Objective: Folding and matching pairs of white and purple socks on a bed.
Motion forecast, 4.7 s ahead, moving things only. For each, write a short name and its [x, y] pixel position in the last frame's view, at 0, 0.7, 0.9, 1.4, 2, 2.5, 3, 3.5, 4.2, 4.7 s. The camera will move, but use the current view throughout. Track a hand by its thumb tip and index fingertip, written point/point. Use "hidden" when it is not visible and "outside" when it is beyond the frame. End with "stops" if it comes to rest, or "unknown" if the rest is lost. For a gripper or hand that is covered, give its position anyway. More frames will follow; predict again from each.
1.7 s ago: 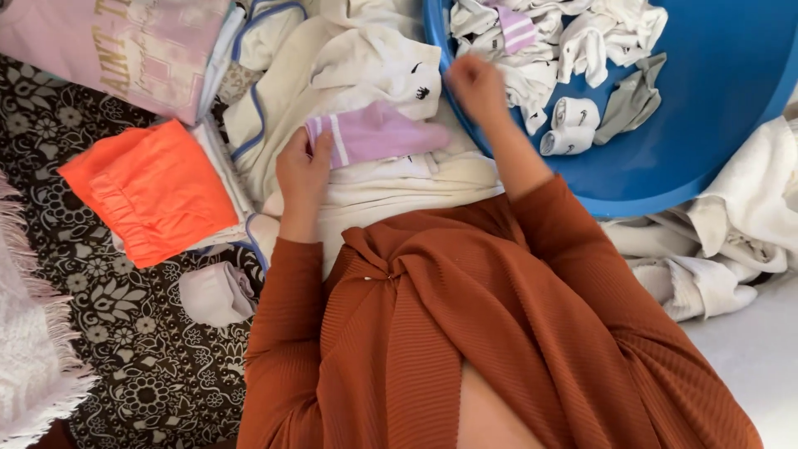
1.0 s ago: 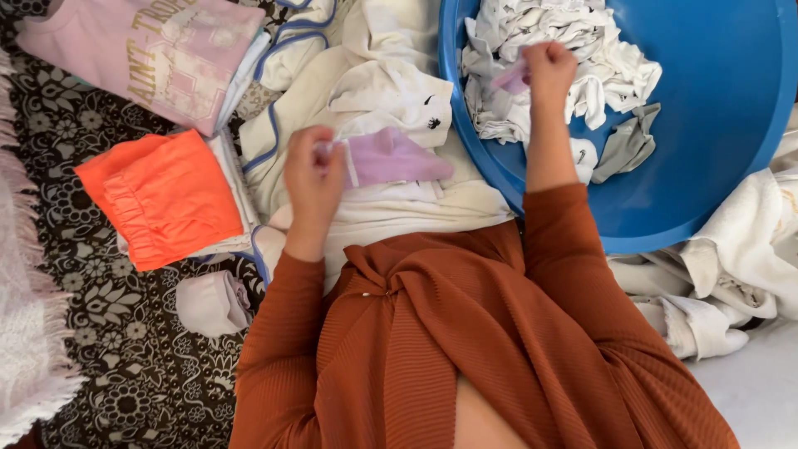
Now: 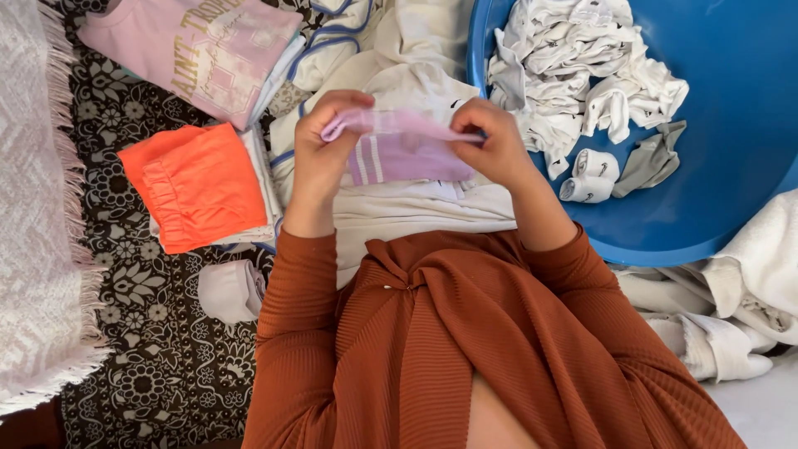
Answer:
purple sock with white stripes: [405, 162] [405, 162] [405, 162] [405, 162] [409, 145] [410, 153] [407, 136] [421, 127] [410, 142] [413, 141]
purple sock with white stripes: [399, 125] [395, 182] [397, 178] [406, 165] [408, 161] [410, 166] [409, 147] [428, 135] [412, 149] [417, 146]
left hand: [359, 126]/[366, 115] [356, 178]/[348, 159] [361, 181]/[348, 167] [359, 152]/[350, 152] [367, 155]/[358, 159] [375, 161]/[364, 165] [332, 132]/[335, 131] [370, 136]/[367, 142] [397, 153]/[387, 154] [418, 152]/[404, 147]
right hand: [450, 152]/[451, 143] [439, 181]/[445, 165] [447, 187]/[453, 177] [455, 166]/[457, 160] [455, 166]/[464, 162] [461, 178]/[465, 169] [483, 138]/[477, 133] [474, 98]/[481, 98] [429, 146]/[451, 134] [416, 160]/[424, 120]

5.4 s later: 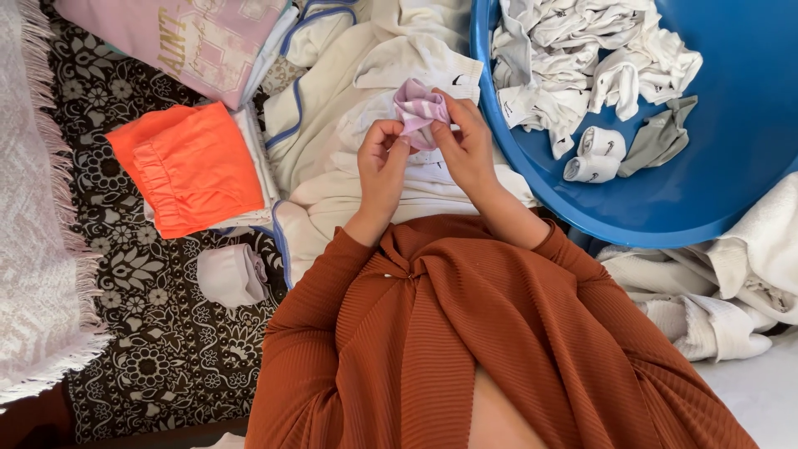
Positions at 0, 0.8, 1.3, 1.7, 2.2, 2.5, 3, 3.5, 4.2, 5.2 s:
purple sock with white stripes: [420, 112] [422, 136] [412, 188] [431, 133] [426, 134] [602, 78] [645, 122] stops
purple sock with white stripes: [420, 115] [422, 136] [413, 188] [432, 133] [426, 134] [602, 78] [645, 122] stops
white sock with black emblem: [511, 52] [511, 52] [511, 52] [511, 52] [511, 52] [511, 52] [521, 57] [493, 115] [414, 142] [431, 172]
white sock with black emblem: [430, 99] [430, 99] [430, 99] [430, 99] [430, 99] [430, 99] [430, 99] [430, 99] [430, 99] [424, 115]
left hand: [406, 136]/[407, 133] [402, 140]/[403, 143] [423, 145]/[427, 152] [420, 146]/[408, 137] [424, 145]/[405, 146] [406, 140]/[395, 124] [387, 137]/[381, 125] [411, 132]/[416, 110] [330, 120]/[339, 127] [401, 133]/[391, 103]
right hand: [434, 124]/[433, 94] [433, 151]/[421, 135] [426, 197]/[409, 185] [435, 135]/[422, 133] [439, 129]/[455, 120] [611, 89]/[620, 95] [516, 96]/[521, 76] [527, 87]/[547, 64] [500, 121]/[496, 121] [453, 115]/[441, 100]

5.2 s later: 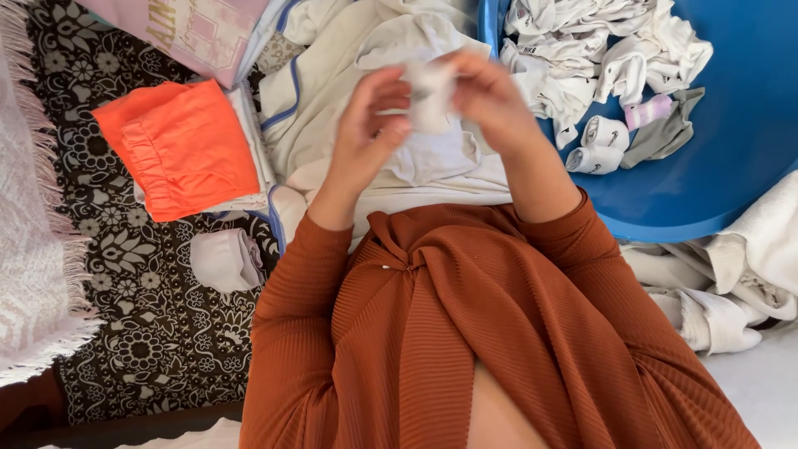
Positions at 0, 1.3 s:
white sock with black emblem: [434, 156] [413, 142]
white sock with black emblem: [430, 95] [408, 89]
left hand: [403, 114]/[394, 80] [366, 129]/[353, 130]
right hand: [458, 96]/[447, 79] [455, 151]/[457, 133]

